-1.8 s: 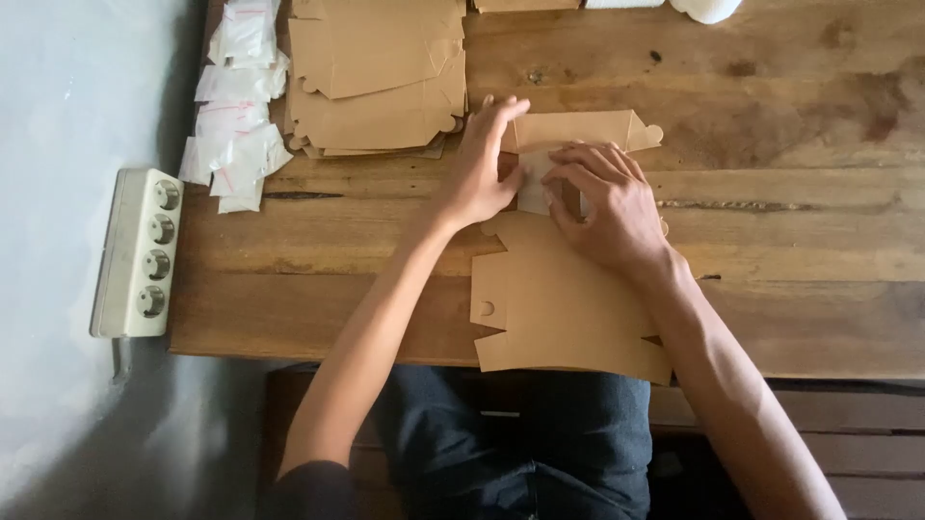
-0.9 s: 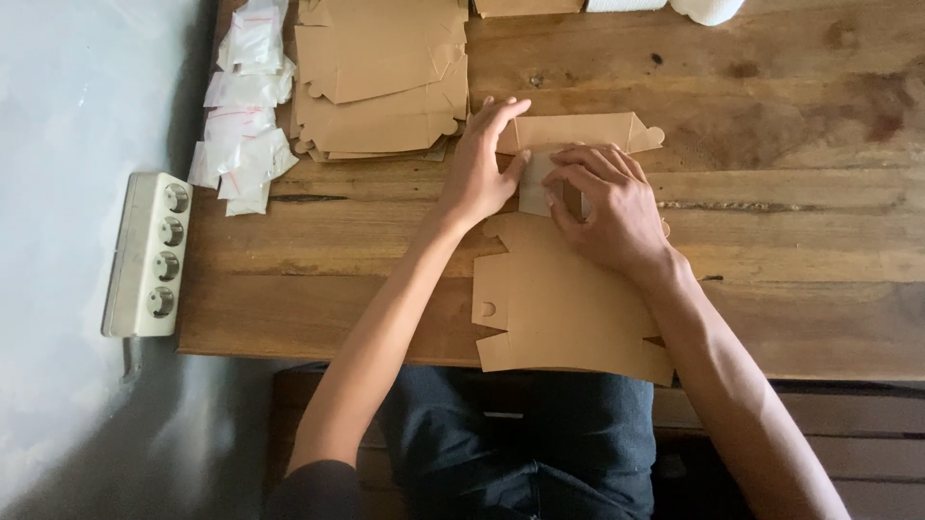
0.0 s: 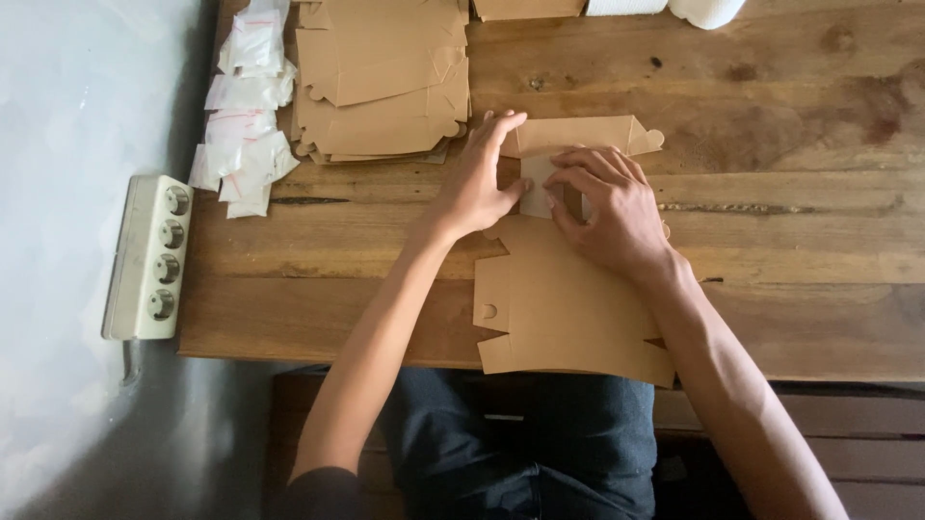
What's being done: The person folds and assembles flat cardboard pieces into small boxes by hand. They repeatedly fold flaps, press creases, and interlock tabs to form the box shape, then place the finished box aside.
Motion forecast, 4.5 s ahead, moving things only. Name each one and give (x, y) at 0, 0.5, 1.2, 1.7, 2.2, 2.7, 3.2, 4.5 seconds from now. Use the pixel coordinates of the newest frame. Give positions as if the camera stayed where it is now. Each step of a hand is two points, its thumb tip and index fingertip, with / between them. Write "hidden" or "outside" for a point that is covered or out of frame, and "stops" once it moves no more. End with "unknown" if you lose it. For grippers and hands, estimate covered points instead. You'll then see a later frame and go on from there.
brown die-cut cardboard box blank: (572, 251) (572, 251) (572, 251) (591, 240) (582, 215) (583, 210) (512, 103) (540, 233)
left hand: (527, 188)/(523, 119) (526, 167)/(526, 115) (525, 207)/(524, 127) (589, 208)/(541, 140) (546, 157)/(530, 185) (534, 144)/(545, 136) (452, 47)/(402, 104) (634, 280)/(615, 165)
right hand: (555, 197)/(555, 182) (554, 198)/(555, 182) (555, 200)/(556, 179) (623, 185)/(609, 157) (681, 169)/(669, 134) (664, 144)/(644, 128) (663, 144)/(644, 129) (627, 192)/(626, 177)

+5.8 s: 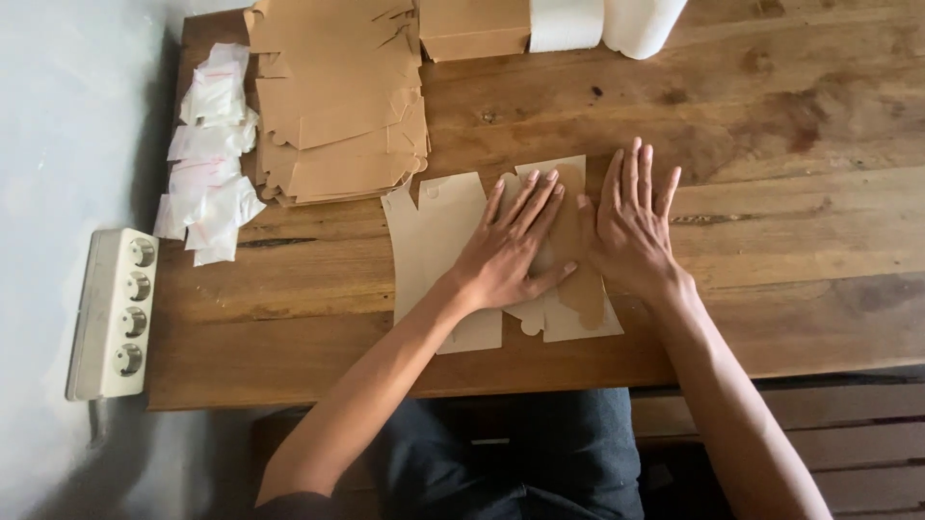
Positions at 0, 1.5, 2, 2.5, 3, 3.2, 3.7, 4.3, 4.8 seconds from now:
right hand: (580, 199)/(619, 151) (575, 207)/(615, 160) (582, 263)/(620, 208) (578, 234)/(617, 187) (575, 197)/(613, 152) (579, 236)/(614, 186) (581, 271)/(617, 215) (573, 196)/(607, 152) (585, 267)/(614, 213)

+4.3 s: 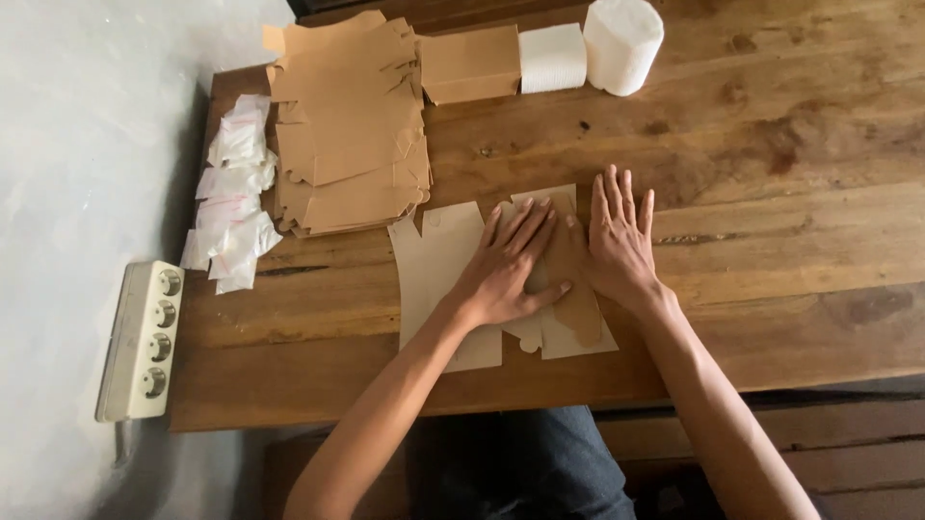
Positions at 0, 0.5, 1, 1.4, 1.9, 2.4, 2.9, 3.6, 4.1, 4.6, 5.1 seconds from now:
brown die-cut cardboard box blank: (499, 280) (497, 280) (498, 278) (498, 277) (500, 277) (499, 276) (499, 278) (499, 276) (500, 278) (521, 277) (516, 268)
left hand: (570, 290)/(554, 216) (569, 293)/(555, 217) (569, 292)/(556, 216) (568, 294)/(556, 216) (569, 293)/(555, 217) (570, 292)/(554, 216) (571, 293)/(555, 216) (568, 290)/(551, 208) (520, 252)/(526, 187) (451, 217)/(495, 202) (363, 154)/(432, 150)
right hand: (567, 221)/(597, 180) (580, 287)/(605, 235) (568, 238)/(593, 194) (570, 235)/(593, 193) (583, 290)/(607, 239) (567, 220)/(594, 178) (579, 288)/(605, 238) (571, 238)/(594, 192) (581, 270)/(552, 264) (661, 239)/(655, 219) (626, 253)/(628, 240)

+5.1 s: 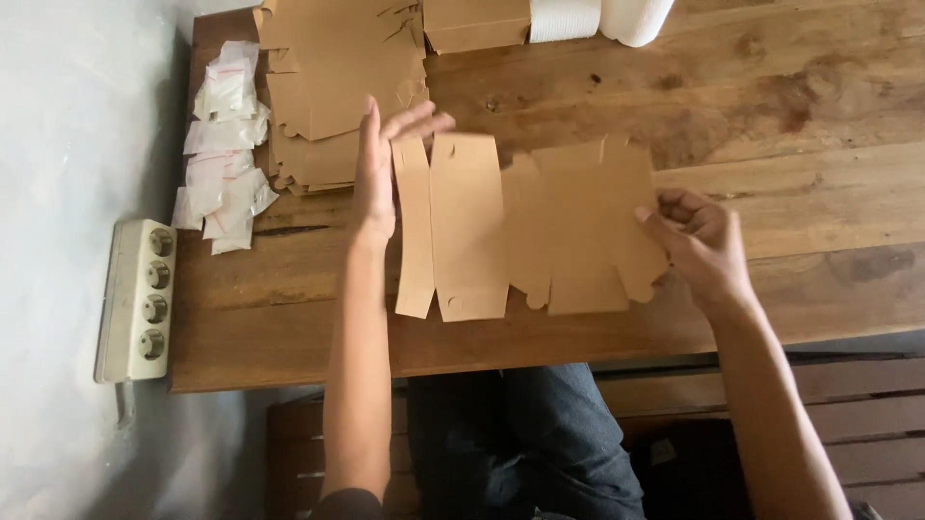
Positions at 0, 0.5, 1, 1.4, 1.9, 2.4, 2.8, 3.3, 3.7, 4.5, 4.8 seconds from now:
left hand: (367, 102)/(438, 102) (586, 253)/(573, 173) (588, 288)/(589, 187) (585, 290)/(584, 192) stops
right hand: (639, 211)/(640, 199) (656, 213)/(634, 216) (604, 258)/(602, 222) (600, 253)/(611, 209) (598, 245)/(626, 194) (594, 174)/(622, 127) (595, 235)/(623, 184) (596, 253)/(622, 200) (593, 196)/(617, 147) (601, 269)/(626, 218) (595, 245)/(621, 194)

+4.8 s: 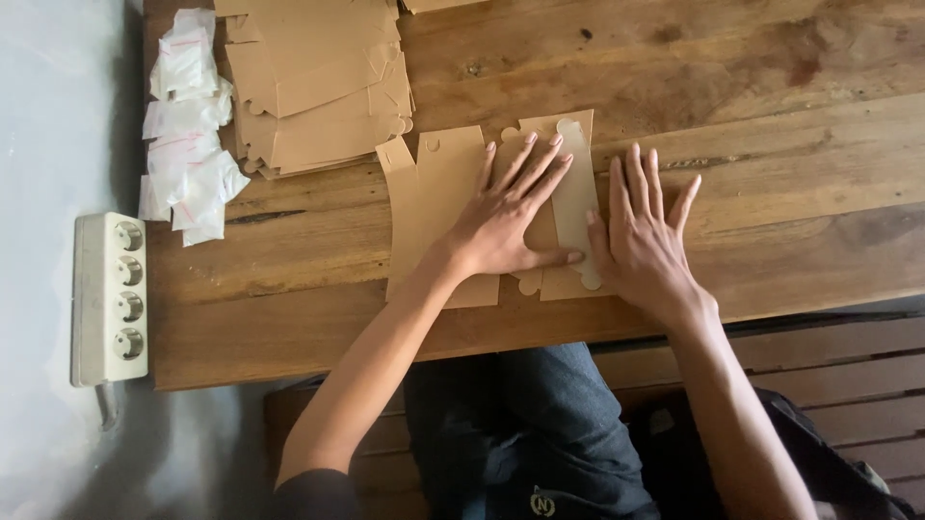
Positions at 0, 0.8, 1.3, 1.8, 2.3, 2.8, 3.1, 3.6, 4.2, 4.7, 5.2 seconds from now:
brown die-cut cardboard box blank: (502, 212) (501, 212) (501, 212) (502, 211) (501, 211) (501, 212) (502, 212) (500, 212) (503, 215) (596, 198) (581, 80)
left hand: (578, 267)/(568, 160) (577, 267)/(563, 156) (578, 267)/(562, 155) (580, 264)/(565, 152) (583, 267)/(562, 155) (580, 265)/(563, 152) (585, 265)/(564, 154) (572, 262)/(564, 156) (504, 156)/(498, 103) (466, 143)/(505, 130) (332, 85)/(446, 93)
right hand: (587, 217)/(614, 160) (583, 226)/(610, 169) (583, 223)/(611, 166) (586, 153)/(608, 98) (591, 206)/(612, 152) (586, 218)/(615, 159) (581, 168)/(607, 114) (591, 206)/(611, 150) (607, 202)/(552, 193) (769, 161)/(709, 68) (661, 142)/(680, 144)

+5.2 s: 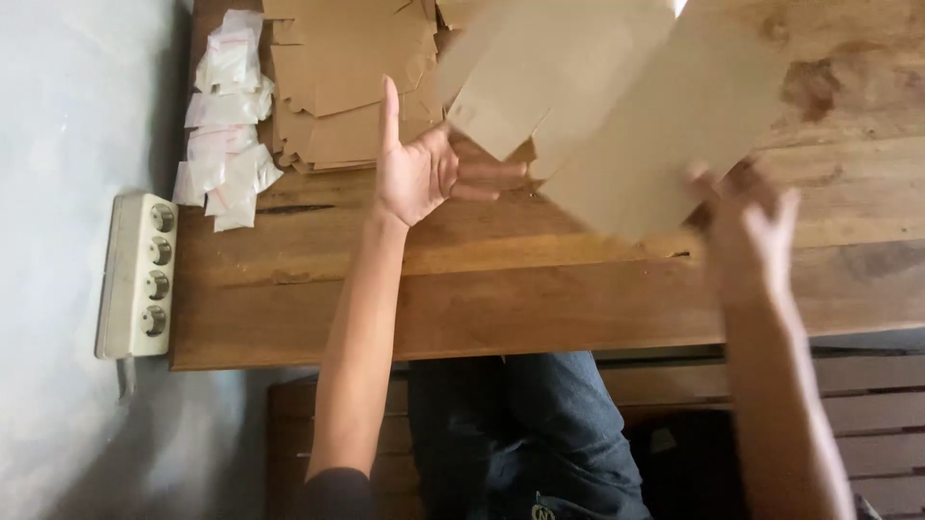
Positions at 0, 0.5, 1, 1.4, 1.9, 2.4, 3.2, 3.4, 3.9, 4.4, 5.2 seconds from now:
brown die-cut cardboard box blank: (614, 101) (552, 154) (553, 145) (553, 156) (559, 150) (551, 153) (549, 157) (551, 168) (542, 209) stops
left hand: (381, 89)/(485, 104) (434, 95)/(458, 74) (604, 256)/(595, 174) (592, 281)/(589, 179) (598, 243)/(576, 161) (596, 257)/(568, 163) (591, 258)/(573, 187) (599, 298)/(596, 255) (603, 358)/(598, 301) stops
right hand: (687, 164)/(704, 167) (584, 281)/(587, 264) (656, 279)/(675, 232) (630, 273)/(648, 222) (637, 269)/(646, 228) (619, 258)/(672, 210) (598, 228)/(653, 178) (603, 237)/(652, 188) (603, 314)/(644, 261) (597, 276)/(634, 221) (612, 309)/(642, 257)

